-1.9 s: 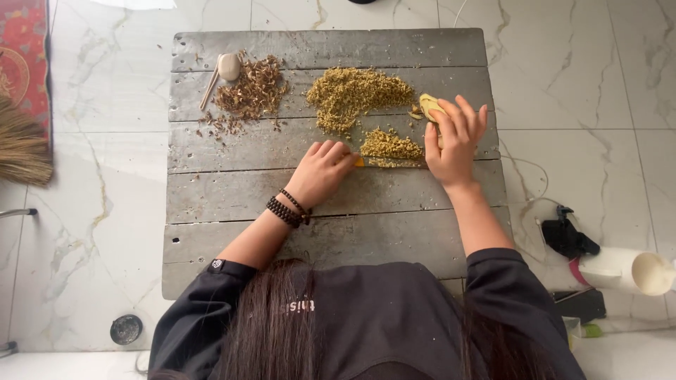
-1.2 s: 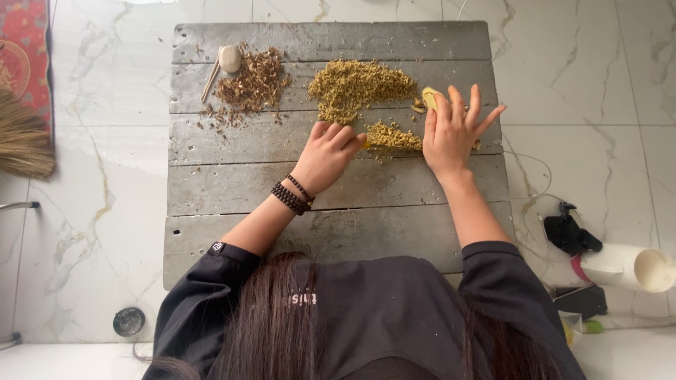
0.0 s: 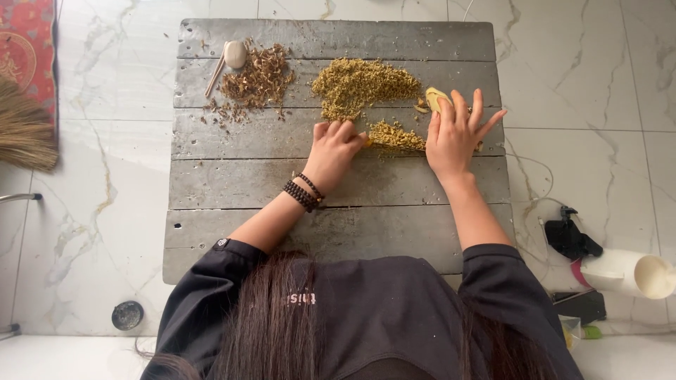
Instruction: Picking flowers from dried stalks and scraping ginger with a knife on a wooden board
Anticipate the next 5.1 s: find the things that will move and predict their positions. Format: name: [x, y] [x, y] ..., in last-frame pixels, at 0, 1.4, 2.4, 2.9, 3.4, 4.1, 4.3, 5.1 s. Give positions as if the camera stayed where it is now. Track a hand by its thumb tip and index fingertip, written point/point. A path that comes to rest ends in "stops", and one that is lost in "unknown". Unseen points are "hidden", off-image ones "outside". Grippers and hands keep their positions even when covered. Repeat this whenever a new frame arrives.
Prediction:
left hand: [362, 141]/[365, 139] [364, 133]/[367, 133] [368, 128]/[369, 129] [369, 129]/[367, 131] [366, 129]/[367, 131] [368, 134]/[365, 135] [364, 136]/[364, 137] [364, 140]/[363, 143]

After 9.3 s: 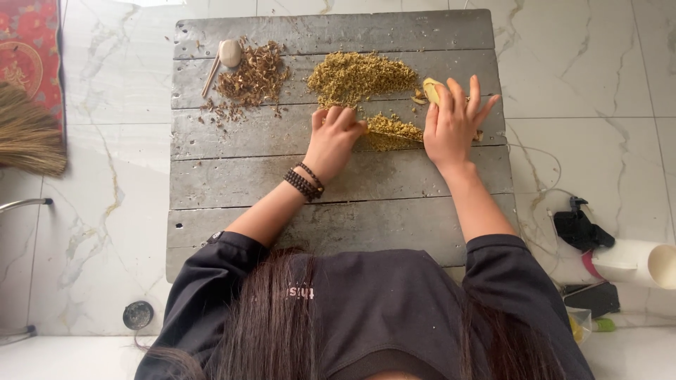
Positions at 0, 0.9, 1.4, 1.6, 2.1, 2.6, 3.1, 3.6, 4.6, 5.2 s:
knife with yellow handle: [373, 131] [382, 115] [376, 124] [380, 121] [375, 129] [374, 129] [374, 133] [376, 127] [375, 128] [379, 119]
left hand: [362, 125]/[362, 126] [366, 111]/[368, 115] [366, 120]/[367, 121] [370, 119]/[369, 122] [367, 124]/[365, 126] [364, 125]/[364, 128] [366, 128]/[362, 131] [367, 124]/[364, 129] [367, 123]/[364, 126] [368, 118]/[366, 123]

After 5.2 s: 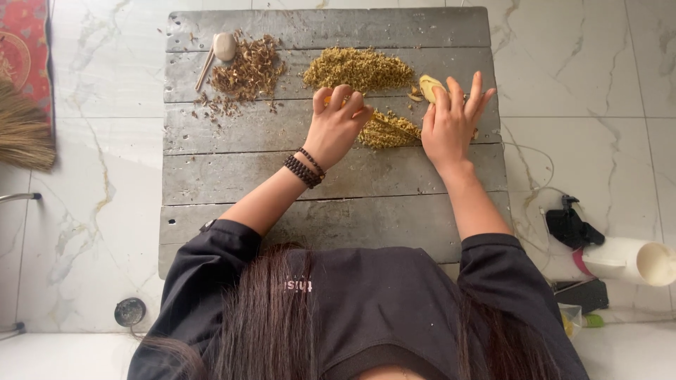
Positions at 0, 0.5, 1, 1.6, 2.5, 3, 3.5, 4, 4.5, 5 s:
knife with yellow handle: [376, 117] [377, 118] [376, 118] [380, 118] [377, 119] [378, 119] [375, 119] [374, 120] [390, 108] [376, 115]
left hand: [365, 116]/[362, 122] [367, 114]/[366, 116] [369, 108]/[368, 111] [369, 115]/[368, 118] [370, 109]/[365, 117] [370, 118]/[366, 120] [369, 116]/[368, 119] [366, 118]/[365, 118] [381, 103]/[386, 98] [369, 114]/[374, 109]
right hand: [432, 106]/[435, 91] [439, 107]/[438, 89] [440, 107]/[438, 88] [441, 108]/[437, 91] [439, 108]/[438, 92] [438, 108]/[436, 93] [440, 108]/[437, 94] [438, 108]/[436, 93] [451, 98]/[456, 86] [439, 100]/[445, 81]

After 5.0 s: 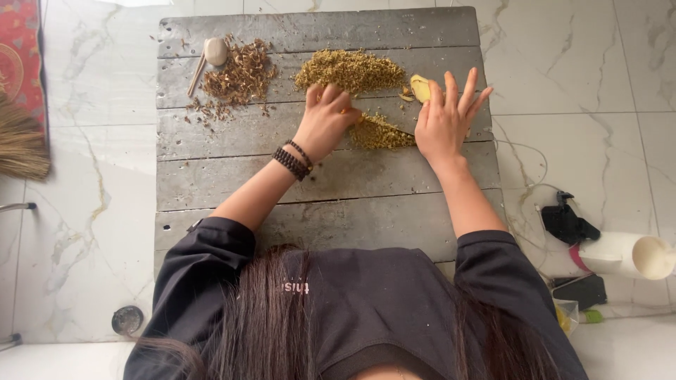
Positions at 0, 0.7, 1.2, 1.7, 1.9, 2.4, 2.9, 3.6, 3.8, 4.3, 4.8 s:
knife with yellow handle: [367, 118] [366, 120] [367, 120] [376, 133] [377, 157] [363, 143] [364, 136] [368, 131] [366, 133] [368, 132] [374, 132]
left hand: [360, 118]/[365, 112] [357, 114]/[356, 118] [361, 117]/[356, 118] [364, 127]/[362, 133] [364, 157]/[364, 155] [354, 141]/[354, 134] [356, 134]/[355, 128] [362, 126]/[354, 126] [360, 131]/[363, 117] [359, 133]/[363, 124] [357, 130]/[359, 125]
right hand: [428, 101]/[433, 82] [428, 104]/[431, 85] [431, 100]/[432, 83] [439, 97]/[444, 80] [436, 100]/[442, 83] [425, 99]/[433, 85] [423, 100]/[432, 85] [426, 103]/[435, 83] [426, 102]/[436, 81] [425, 104]/[427, 87] [465, 96]/[471, 74]

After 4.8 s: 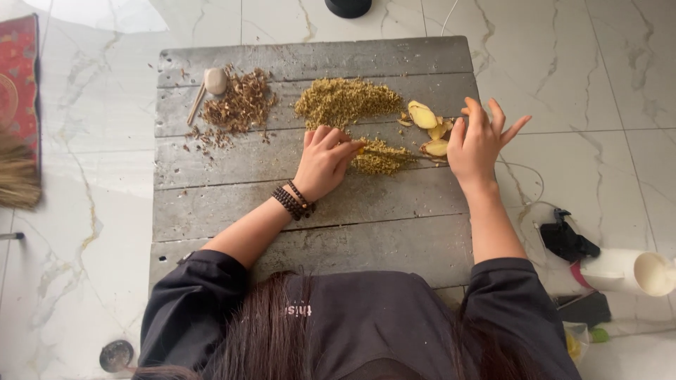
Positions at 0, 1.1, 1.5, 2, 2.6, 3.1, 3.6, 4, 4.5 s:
knife with yellow handle: [374, 150] [375, 147] [376, 147] [373, 149] [377, 151] [375, 151] [375, 151] [377, 156] [380, 164]
small ginger slice: [436, 131] [440, 131] [429, 132] [431, 127] [399, 157] [394, 163] [394, 163] [398, 164] [394, 154]
left hand: [357, 148]/[360, 144] [358, 150]/[363, 142] [359, 150]/[365, 141] [357, 150]/[362, 141] [358, 151]/[363, 141] [357, 152]/[363, 142] [356, 153]/[363, 144] [358, 159]/[365, 149] [363, 163]/[368, 157]
right hand: [459, 117]/[464, 97] [434, 140]/[444, 128] [434, 137]/[439, 130] [436, 131]/[438, 125] [406, 156]/[408, 143] [404, 159]/[404, 149] [406, 161]/[401, 148] stops

